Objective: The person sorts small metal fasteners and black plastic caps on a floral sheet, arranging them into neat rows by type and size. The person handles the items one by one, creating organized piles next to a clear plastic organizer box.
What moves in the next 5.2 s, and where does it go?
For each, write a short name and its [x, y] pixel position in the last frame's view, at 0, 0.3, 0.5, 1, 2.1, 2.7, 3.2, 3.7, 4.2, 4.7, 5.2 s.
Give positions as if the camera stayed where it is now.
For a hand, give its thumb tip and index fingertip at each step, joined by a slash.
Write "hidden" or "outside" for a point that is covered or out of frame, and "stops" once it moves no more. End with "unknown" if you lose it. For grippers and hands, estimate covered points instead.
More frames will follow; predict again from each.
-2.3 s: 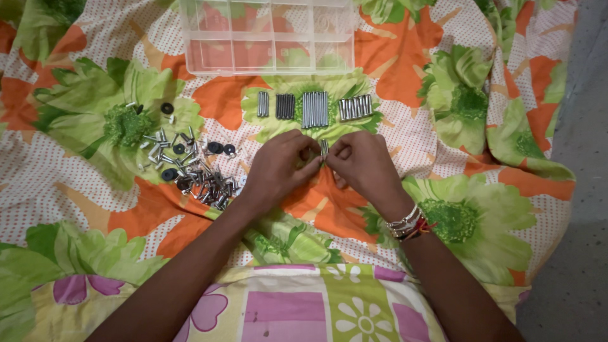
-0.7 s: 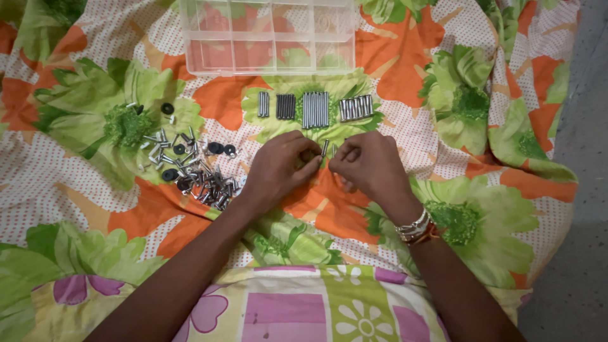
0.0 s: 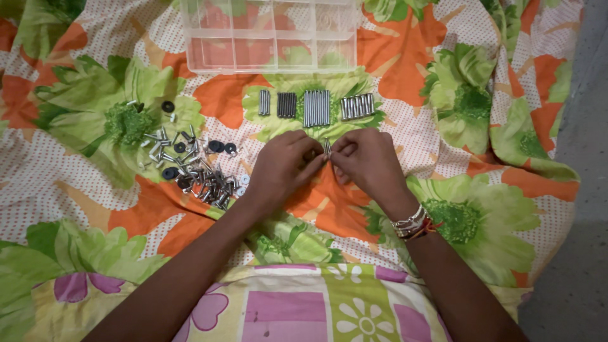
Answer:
left hand: [324, 160]/[317, 155] [323, 160]/[317, 153] [322, 161]/[315, 155] [324, 160]/[317, 152] [323, 161]/[319, 151] [321, 162]/[321, 150] [323, 160]/[318, 149] [324, 171]/[311, 167] [320, 188]/[297, 171] [323, 192]/[288, 167] [323, 193]/[276, 183]
right hand: [332, 153]/[335, 156] [334, 155]/[338, 147] [335, 156]/[335, 145] [335, 159]/[334, 140] [331, 159]/[329, 141] [331, 161]/[327, 141] [328, 157]/[326, 137] [339, 158]/[338, 140] [331, 203]/[341, 197] [331, 217]/[354, 207] [332, 219]/[353, 198]

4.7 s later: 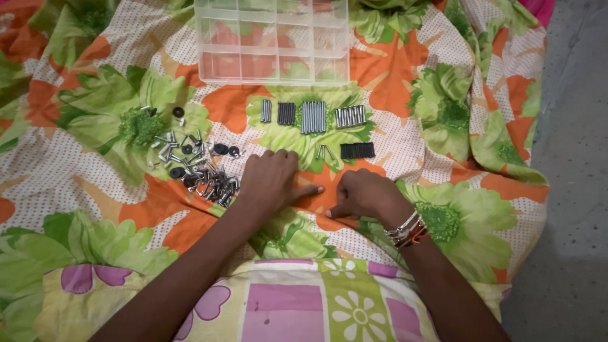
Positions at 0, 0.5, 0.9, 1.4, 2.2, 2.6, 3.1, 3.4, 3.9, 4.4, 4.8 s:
left hand: [321, 194]/[288, 170] [320, 194]/[276, 185] [323, 198]/[277, 183] [315, 163]/[314, 150] [316, 166]/[311, 159] stops
right hand: [329, 217]/[350, 208] [329, 219]/[349, 200] [330, 222]/[353, 201] [339, 159]/[347, 154] [328, 167]/[336, 159] stops

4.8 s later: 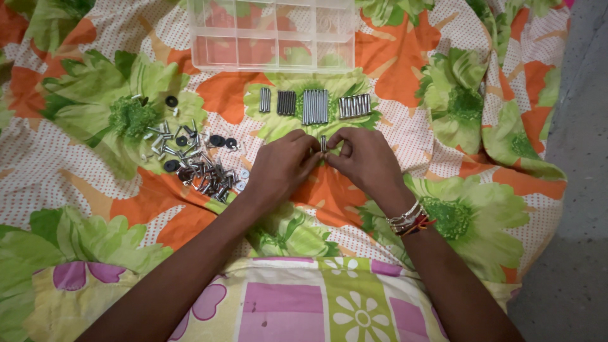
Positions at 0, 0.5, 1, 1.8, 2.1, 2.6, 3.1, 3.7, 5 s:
left hand: [321, 156]/[316, 151] [321, 156]/[316, 151] [322, 156]/[315, 150] [322, 157]/[315, 150] [324, 159]/[315, 150] [324, 158]/[314, 148] [220, 140]/[216, 129] [101, 105]/[120, 109] [116, 98]/[132, 101]
right hand: [326, 158]/[335, 149] [326, 157]/[334, 148] [327, 158]/[334, 151] [328, 158]/[334, 149] [328, 159]/[334, 148] [332, 161]/[335, 149] [331, 153]/[332, 145] [203, 209]/[198, 181] [204, 183]/[214, 176]

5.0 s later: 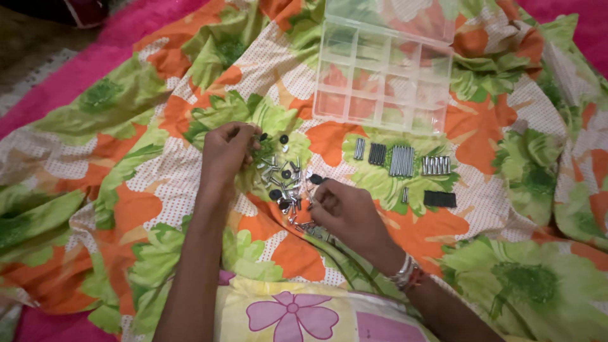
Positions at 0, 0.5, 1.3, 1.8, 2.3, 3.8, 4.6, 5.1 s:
short silver screw: hidden hidden [399, 225] [396, 219] [392, 206] [371, 197] [391, 187] [391, 190]
left hand: [252, 128]/[260, 132] [249, 127]/[256, 130] [399, 231]/[397, 222] [389, 225]/[389, 214] [394, 210]/[390, 202] [373, 199]/[369, 197] [390, 185]/[387, 190] [389, 187]/[384, 188]
right hand: [313, 209]/[320, 204] [408, 228]/[403, 225] [402, 227]/[399, 215] [410, 219]/[405, 216] [404, 221]/[400, 224] [398, 226]/[399, 238] [393, 241]/[403, 253] [391, 241]/[401, 254]

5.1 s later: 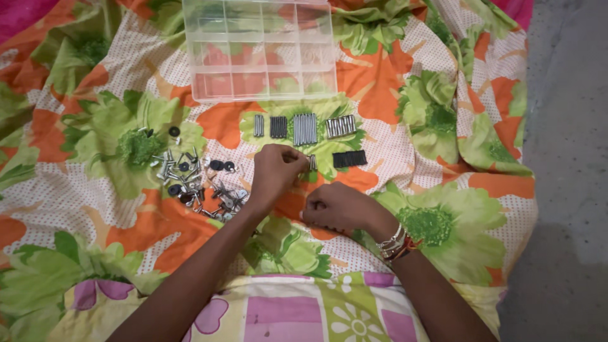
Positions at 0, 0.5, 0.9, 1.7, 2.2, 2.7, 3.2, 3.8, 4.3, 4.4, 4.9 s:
left hand: [305, 160]/[302, 161] [304, 160]/[305, 158] [304, 161]/[307, 159] [305, 162]/[309, 160] [307, 162]/[309, 159] [310, 162]/[313, 159] [312, 164]/[314, 155] [319, 177]/[318, 145] [321, 178]/[320, 153] stops
right hand: [305, 215]/[319, 225] [304, 215]/[317, 224] [304, 213]/[319, 224] [305, 212]/[318, 224] [321, 186]/[330, 190] [324, 172]/[329, 169] [326, 174]/[332, 166] stops

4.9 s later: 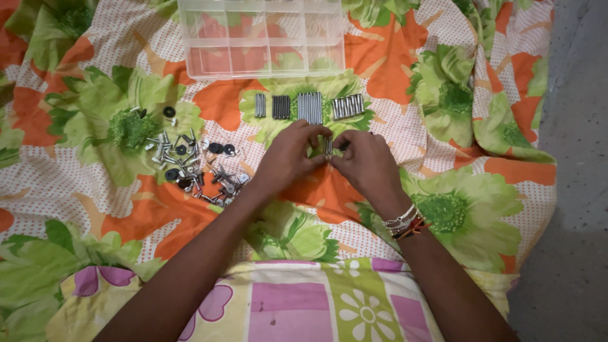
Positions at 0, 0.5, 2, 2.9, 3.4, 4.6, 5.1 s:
left hand: [326, 159]/[328, 134] [326, 158]/[329, 134] [322, 151]/[319, 135] [313, 127]/[312, 121] [308, 137]/[308, 128] [239, 152]/[237, 141] [206, 143]/[204, 133]
right hand: [330, 161]/[339, 147] [331, 158]/[339, 147] [340, 155]/[347, 141] [328, 152]/[330, 144] [318, 161]/[317, 153] [307, 174]/[306, 167] [309, 177]/[308, 171]

